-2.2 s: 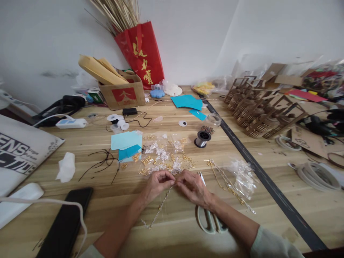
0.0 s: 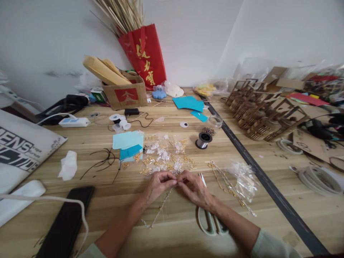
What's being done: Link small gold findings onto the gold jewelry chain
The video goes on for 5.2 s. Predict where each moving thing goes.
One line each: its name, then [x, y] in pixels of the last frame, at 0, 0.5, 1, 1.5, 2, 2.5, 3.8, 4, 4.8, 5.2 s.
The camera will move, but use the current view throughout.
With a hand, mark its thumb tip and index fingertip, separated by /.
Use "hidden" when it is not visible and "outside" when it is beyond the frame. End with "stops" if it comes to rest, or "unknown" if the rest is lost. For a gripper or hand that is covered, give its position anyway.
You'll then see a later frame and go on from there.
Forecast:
right hand: [179, 184]/[179, 185] [179, 183]/[178, 185] [178, 183]/[179, 186] [178, 181]/[179, 185] [179, 180]/[180, 184] [181, 176]/[182, 180] [178, 181]/[176, 182] stops

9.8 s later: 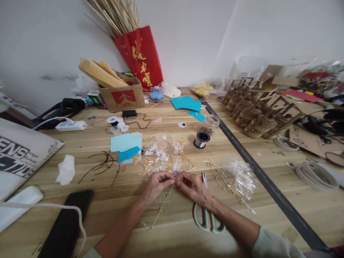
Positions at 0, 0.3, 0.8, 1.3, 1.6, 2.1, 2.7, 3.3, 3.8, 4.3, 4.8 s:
left hand: [176, 182]/[175, 181] [176, 182]/[175, 181] [176, 184]/[173, 182] [176, 185]/[174, 182] [176, 186]/[174, 183] [175, 185]/[174, 183] [176, 184]/[173, 183] [176, 184]/[174, 182] [175, 185]/[175, 182] [179, 186]/[179, 189] [180, 191]/[183, 190]

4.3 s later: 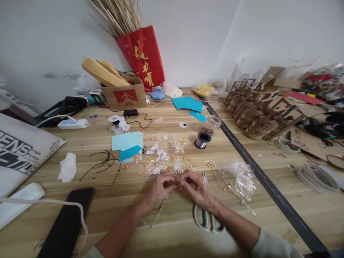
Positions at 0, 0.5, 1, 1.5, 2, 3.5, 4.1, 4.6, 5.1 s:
left hand: [179, 185]/[179, 188] [181, 191]/[183, 190] [181, 191]/[183, 190] [180, 188]/[181, 190] [175, 180]/[177, 182] [176, 181]/[174, 179] stops

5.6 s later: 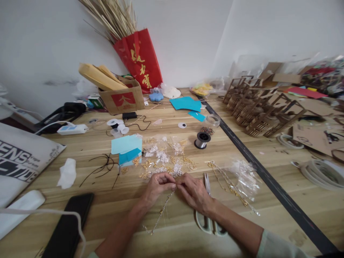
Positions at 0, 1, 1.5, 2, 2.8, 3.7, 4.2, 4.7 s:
left hand: [178, 187]/[174, 184] [176, 185]/[174, 186] [175, 180]/[173, 183] [176, 182]/[174, 184] [158, 168]/[157, 170] [165, 176]/[165, 181] [163, 175]/[163, 178] [171, 180]/[172, 183]
right hand: [179, 186]/[176, 188] [178, 189]/[174, 189] [182, 184]/[176, 182] [177, 189]/[173, 177] [180, 183]/[176, 175] [167, 183]/[167, 176] [167, 176]/[167, 178] [181, 169]/[184, 171]

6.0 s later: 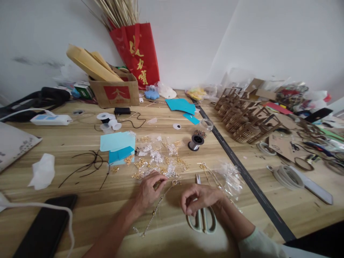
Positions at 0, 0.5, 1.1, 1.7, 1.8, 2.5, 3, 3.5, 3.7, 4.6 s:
left hand: [166, 180]/[168, 183] [165, 180]/[167, 182] [165, 181]/[167, 183] [167, 181]/[171, 182] [169, 183]/[174, 182] [174, 187]/[173, 189] [172, 186]/[173, 188] [171, 185]/[171, 187] [167, 184]/[167, 187] [158, 195]/[157, 201]
right hand: [189, 216]/[188, 216] [175, 234]/[174, 237] [172, 237]/[171, 240] [169, 239]/[166, 238] [171, 239]/[167, 239] [187, 186]/[185, 187] [184, 182]/[182, 182] [183, 186]/[179, 188] [184, 189]/[182, 194] [181, 191]/[180, 193]

